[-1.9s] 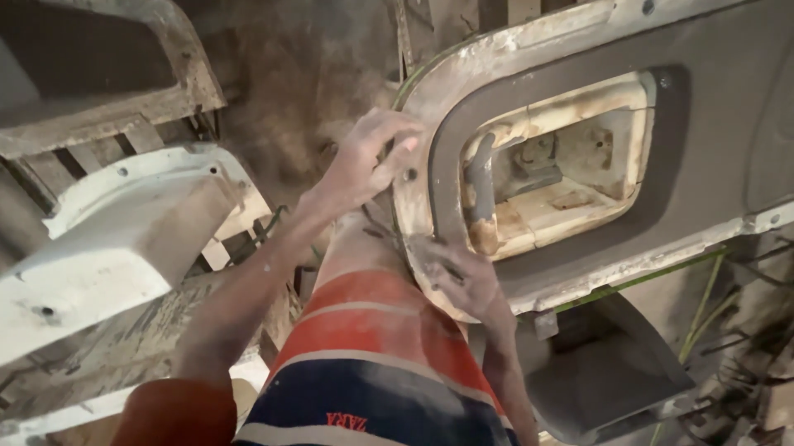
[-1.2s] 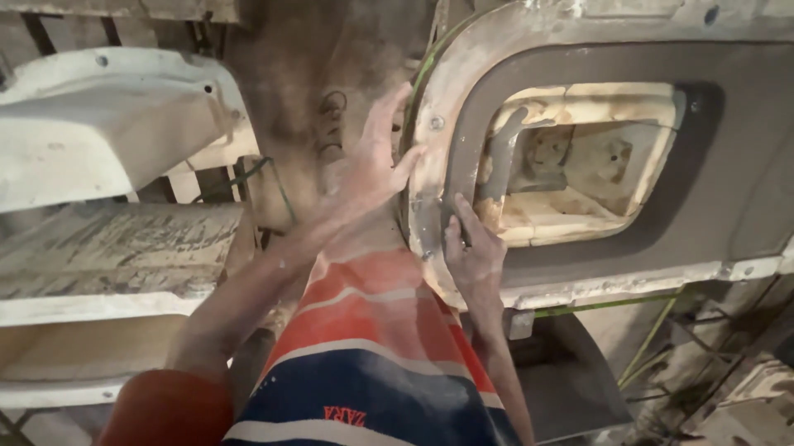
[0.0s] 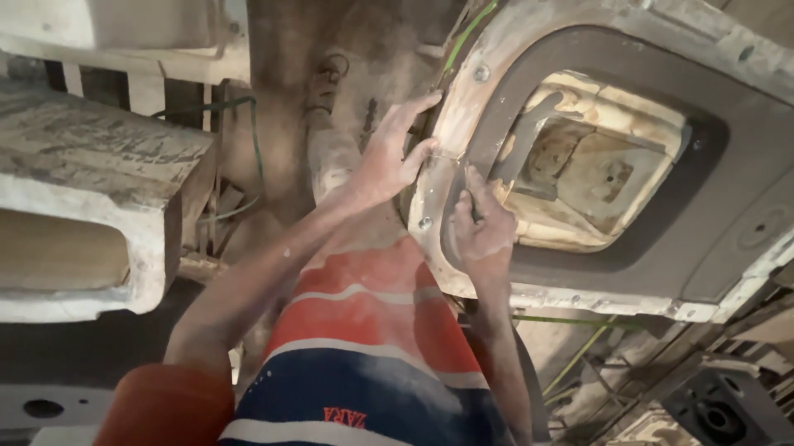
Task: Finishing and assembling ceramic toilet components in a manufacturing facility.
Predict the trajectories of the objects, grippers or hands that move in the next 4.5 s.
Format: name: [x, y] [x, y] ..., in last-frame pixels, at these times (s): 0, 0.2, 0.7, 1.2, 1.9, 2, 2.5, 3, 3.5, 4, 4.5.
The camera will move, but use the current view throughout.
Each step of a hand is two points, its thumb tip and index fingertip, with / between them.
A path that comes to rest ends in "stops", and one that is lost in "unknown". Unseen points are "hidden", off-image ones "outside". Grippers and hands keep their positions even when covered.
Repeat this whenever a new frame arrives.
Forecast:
small trimming knife: [473, 202] [472, 205] [468, 218] [464, 238] [460, 263] [460, 263] [465, 282] [476, 289] [492, 300] [491, 337] [516, 283]
left hand: [435, 143]/[433, 96] [432, 150]/[429, 103] [424, 163]/[418, 122] [418, 186]/[411, 151] [411, 235]/[404, 208] [411, 239]/[405, 214] [412, 267]/[398, 242] [415, 277]/[401, 260] [417, 280]/[404, 265] [419, 291]/[414, 280] [430, 306]/[441, 298]
right hand: [466, 198]/[472, 170] [464, 203]/[470, 173] [457, 218]/[462, 188] [453, 239]/[454, 209] [450, 267]/[448, 239] [452, 270]/[449, 243] [458, 289]/[452, 262] [470, 297]/[460, 274] [485, 305]/[474, 283] [483, 338]/[464, 325] [503, 278]/[510, 259]

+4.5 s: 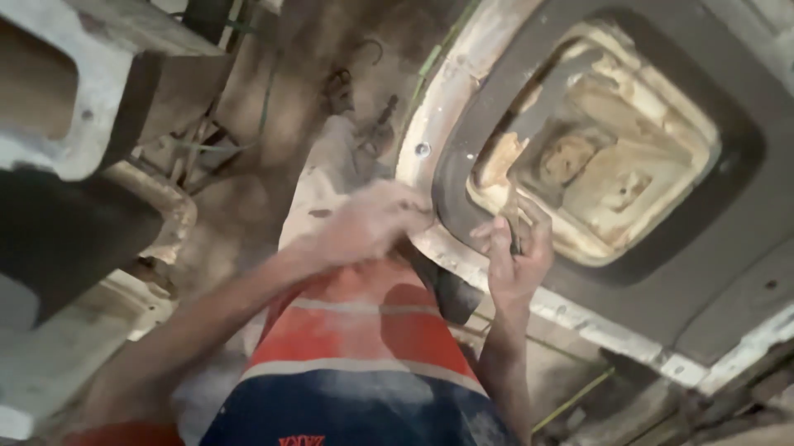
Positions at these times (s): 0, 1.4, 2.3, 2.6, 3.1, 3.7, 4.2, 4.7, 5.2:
small trimming knife: [514, 229] [456, 181] [485, 210] [498, 140] [492, 114] [450, 130] outside outside hidden
left hand: [406, 236]/[421, 228] [406, 43]/[431, 19] [323, 87]/[333, 72] [379, 134]/[389, 118] [361, 125]/[371, 106] outside outside outside outside
right hand: [500, 220]/[514, 199] [450, 174]/[466, 145] [476, 203]/[481, 190] [486, 133]/[500, 114] [487, 109]/[504, 82] [443, 114]/[460, 100] outside outside outside

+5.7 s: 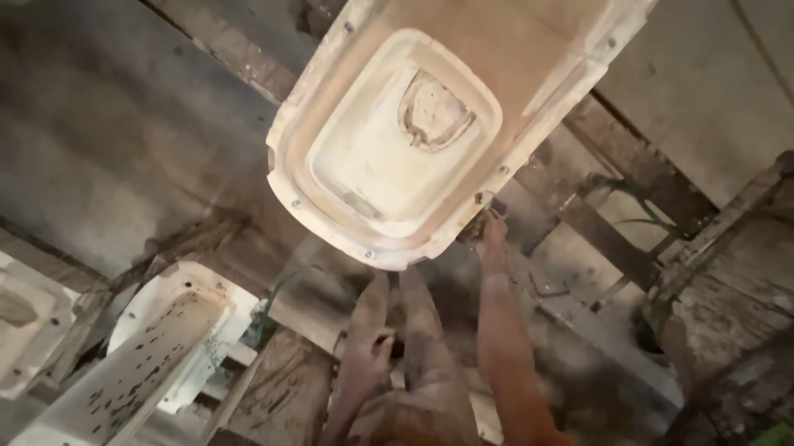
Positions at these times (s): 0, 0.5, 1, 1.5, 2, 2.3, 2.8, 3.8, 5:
green plastic strap: [478, 224] [479, 270] [392, 279] [264, 246] [107, 33] [182, 153] [347, 26] [442, 266] [276, 132]
left hand: [391, 339]/[390, 330] [374, 332]/[376, 313] [348, 321]/[346, 314] [174, 237]/[168, 229] outside [205, 177]/[202, 161] outside [332, 246]/[323, 239] [270, 143]/[271, 146]
right hand: [485, 214]/[478, 215] [455, 307]/[448, 314] [447, 283]/[440, 279] [428, 245]/[412, 234] [430, 241]/[409, 223] [433, 236]/[409, 219] [432, 232]/[403, 219] [438, 261]/[406, 255] [433, 252]/[421, 249]

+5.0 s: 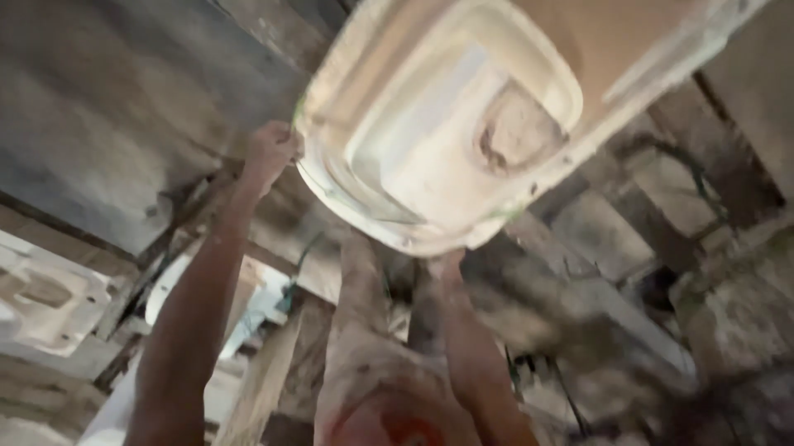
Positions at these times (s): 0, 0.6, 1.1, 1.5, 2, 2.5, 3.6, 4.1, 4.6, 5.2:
green plastic strap: [300, 111] [303, 244] [204, 226] [470, 139] [435, 227] [455, 254] [293, 93] hidden hidden hidden
left hand: [297, 132]/[296, 131] [337, 259]/[333, 262] [241, 208]/[245, 197] outside/[268, 421] outside [259, 245]/[227, 221] [87, 272]/[98, 269] [386, 396]/[387, 383] outside/[477, 440] outside
right hand: [468, 239]/[453, 232] [568, 216]/[562, 214] [414, 283]/[430, 256] [582, 378]/[583, 356] [576, 441]/[579, 408] [385, 375]/[395, 356] [343, 320]/[347, 314] [531, 419]/[530, 411] [608, 435]/[604, 425] outside

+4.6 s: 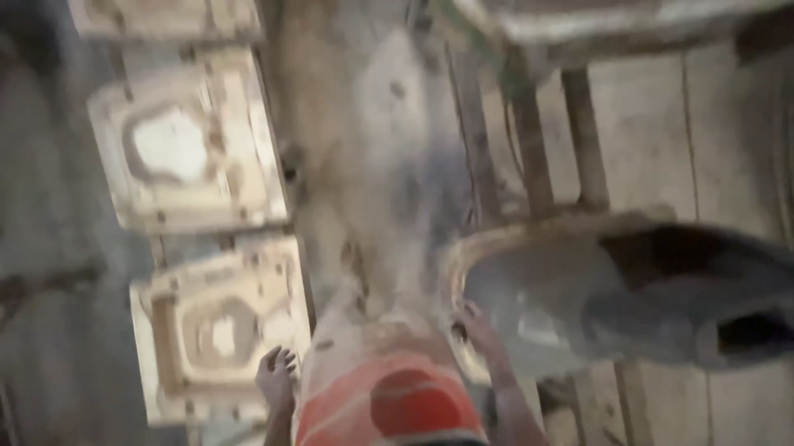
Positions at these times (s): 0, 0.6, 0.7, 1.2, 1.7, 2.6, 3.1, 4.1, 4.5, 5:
small trimming knife: hidden [427, 298] [423, 255] [436, 30] outside outside outside outside outside outside
left hand: [283, 351]/[280, 346] [414, 295]/[424, 284] [402, 243]/[419, 244] [392, 45]/[385, 65] outside outside outside outside outside outside
right hand: [456, 311]/[454, 304] [426, 313]/[423, 298] [424, 269]/[414, 260] [430, 25]/[423, 30] outside outside outside outside outside outside

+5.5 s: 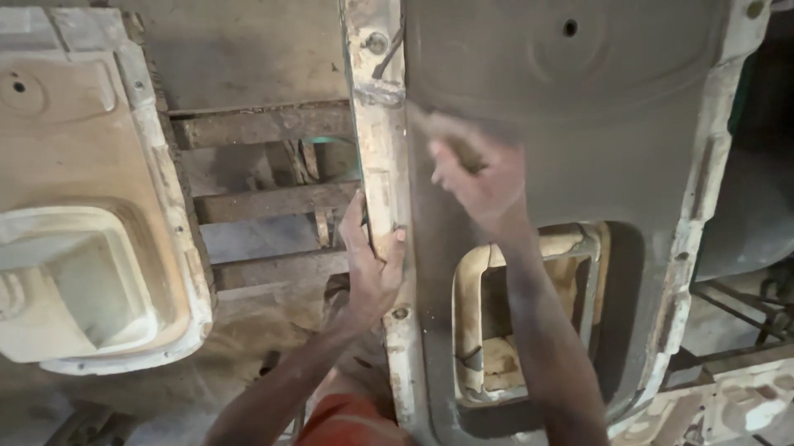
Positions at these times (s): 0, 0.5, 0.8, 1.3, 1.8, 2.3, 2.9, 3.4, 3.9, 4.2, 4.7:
small trimming knife: [447, 139] [432, 126] [440, 169] [440, 137] [435, 127] [430, 144] [436, 180] [439, 232] [444, 270] [443, 296] [445, 330]
left hand: [401, 231]/[360, 193] [400, 231]/[359, 193] [376, 220]/[353, 187] [388, 199]/[351, 159] [392, 191]/[349, 151] [393, 190]/[349, 152] [393, 191]/[349, 152] [394, 195]/[349, 154] [388, 195]/[349, 154] stops
right hand: [436, 148]/[434, 118] [413, 124]/[409, 91] [426, 175]/[421, 153] [434, 144]/[442, 112] [425, 139]/[429, 106] [426, 155]/[425, 123] [429, 188]/[429, 159] [431, 236]/[428, 207] [434, 274]/[437, 246] [435, 305]/[438, 275] [436, 339]/[440, 310]

